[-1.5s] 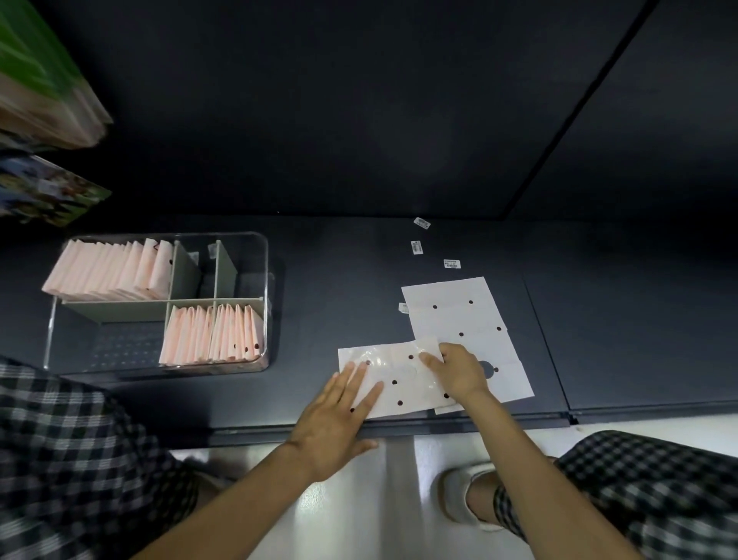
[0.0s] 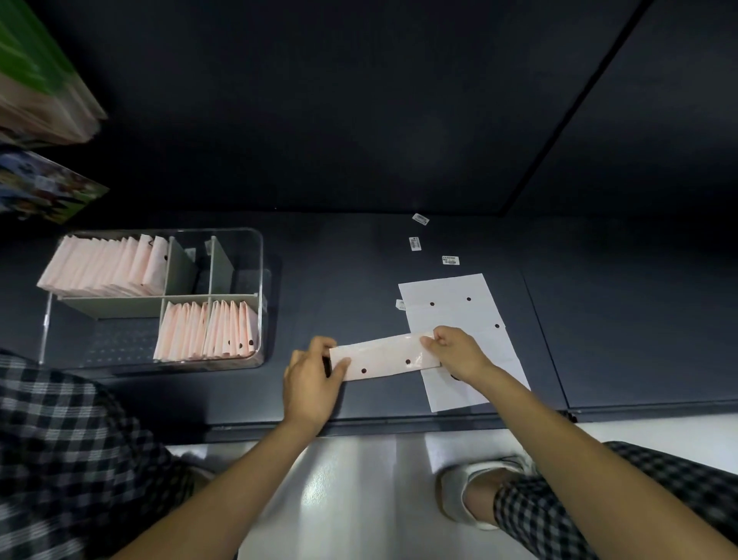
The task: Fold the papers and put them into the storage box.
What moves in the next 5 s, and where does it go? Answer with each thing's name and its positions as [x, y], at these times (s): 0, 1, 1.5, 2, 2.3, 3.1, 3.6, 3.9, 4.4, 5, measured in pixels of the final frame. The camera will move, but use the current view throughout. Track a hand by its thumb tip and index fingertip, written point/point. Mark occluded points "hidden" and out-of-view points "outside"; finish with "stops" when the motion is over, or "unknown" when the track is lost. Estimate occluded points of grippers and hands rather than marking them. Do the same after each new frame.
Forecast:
pale pink dotted paper: [385, 357] [384, 357] [376, 358] [378, 373] [380, 372] [381, 379] [376, 389] [374, 408] [342, 361] [247, 321]
left hand: [343, 355]/[332, 345] [395, 411]/[394, 358] [381, 402]/[379, 372] [362, 392]/[363, 384] [361, 388]/[354, 370] [400, 449]/[402, 383] [352, 462]/[372, 400] [310, 427]/[329, 383] [261, 367]/[254, 327] [243, 366]/[244, 335]
right hand: [424, 337]/[445, 348] [413, 359]/[408, 332] [416, 391]/[415, 385] [390, 398]/[388, 396] [390, 386]/[398, 387] [378, 357]/[360, 350] [377, 373]/[367, 359] [384, 393]/[376, 383] [343, 361]/[345, 357] [254, 320]/[255, 324]

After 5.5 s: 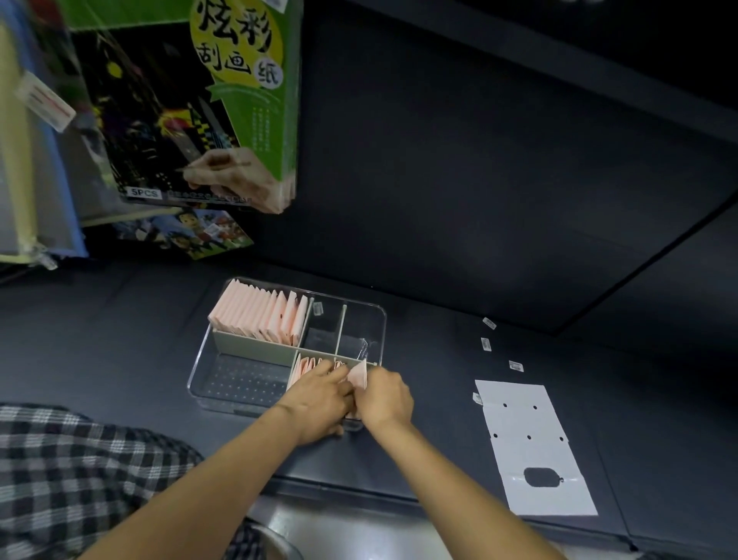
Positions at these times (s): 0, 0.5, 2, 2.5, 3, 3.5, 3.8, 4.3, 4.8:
pale pink dotted paper: [532, 443] [532, 443] [479, 470] [468, 464] [468, 459] [470, 459] [470, 457] [472, 444] [468, 444]
left hand: [348, 421]/[350, 391] [360, 422]/[367, 388] [461, 458]/[465, 454] [475, 506]/[482, 475] [454, 555]/[458, 492] [467, 522]/[475, 474] [470, 492]/[461, 449] [455, 428]/[447, 412] [499, 476]/[491, 425]
right hand: [368, 381]/[366, 380] [374, 390]/[362, 394] [528, 494]/[528, 488] [517, 455]/[515, 456] [509, 473]/[509, 455] [520, 524]/[512, 512] [524, 536]/[512, 503] [527, 459]/[527, 463] [523, 444]/[521, 456]

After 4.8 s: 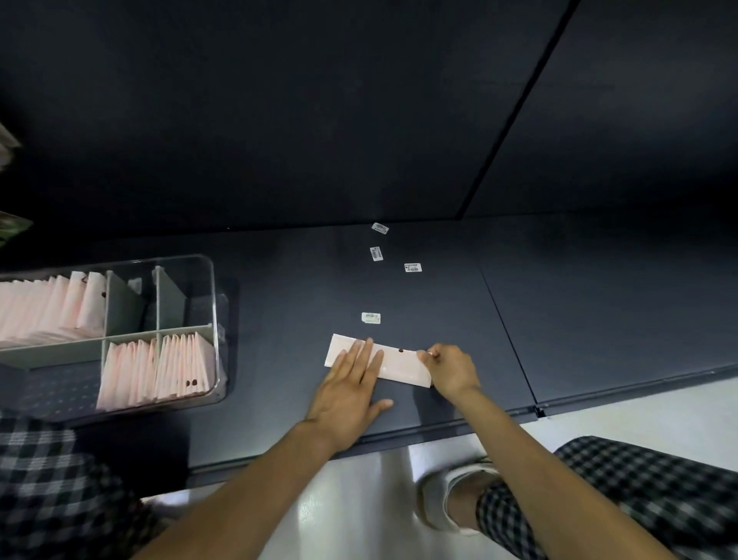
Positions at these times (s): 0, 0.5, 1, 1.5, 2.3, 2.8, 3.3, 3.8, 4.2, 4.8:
pale pink dotted paper: [382, 361] [379, 360] [375, 359] [367, 391] [362, 368] [365, 366] [362, 375] [359, 375] [356, 395] [216, 352]
left hand: [390, 394]/[379, 343] [390, 403]/[386, 350] [386, 402]/[384, 353] [348, 431]/[366, 411] [347, 380]/[338, 365] [380, 440]/[361, 383] [386, 437]/[377, 378] [348, 449]/[359, 390] [293, 448]/[299, 408] [208, 419]/[216, 371]
right hand: [423, 350]/[426, 361] [398, 384]/[397, 373] [422, 397]/[416, 389] [388, 431]/[370, 401] [373, 359]/[388, 375] [372, 358]/[377, 377] [354, 360]/[350, 345] [367, 363]/[356, 346] [364, 387]/[367, 384] [226, 353]/[232, 354]

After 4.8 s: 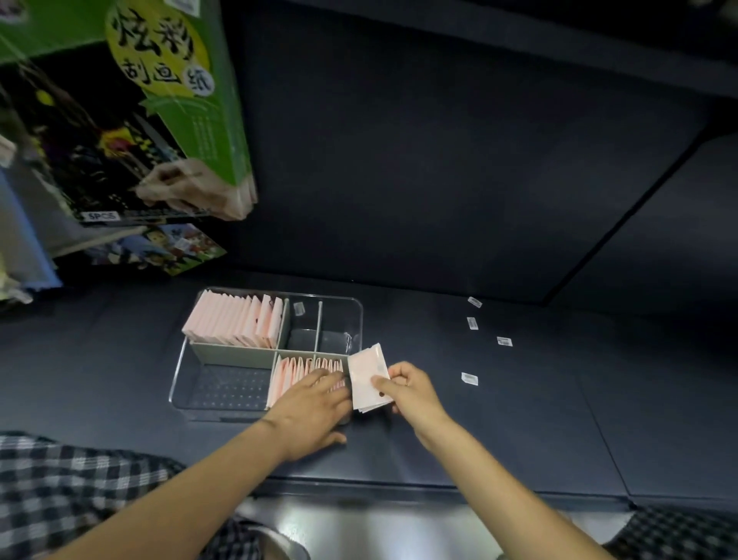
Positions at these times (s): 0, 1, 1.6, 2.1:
pale pink dotted paper: [369, 378] [342, 372] hidden hidden
clear divided storage box: [269, 352] [269, 352] [275, 354] [401, 365]
left hand: [350, 434]/[354, 395] [339, 415]/[346, 385] [305, 401]/[292, 355] [341, 428]/[338, 397]
right hand: [374, 381]/[384, 381] [355, 379]/[358, 388] [363, 368]/[366, 382] [481, 388]/[487, 402]

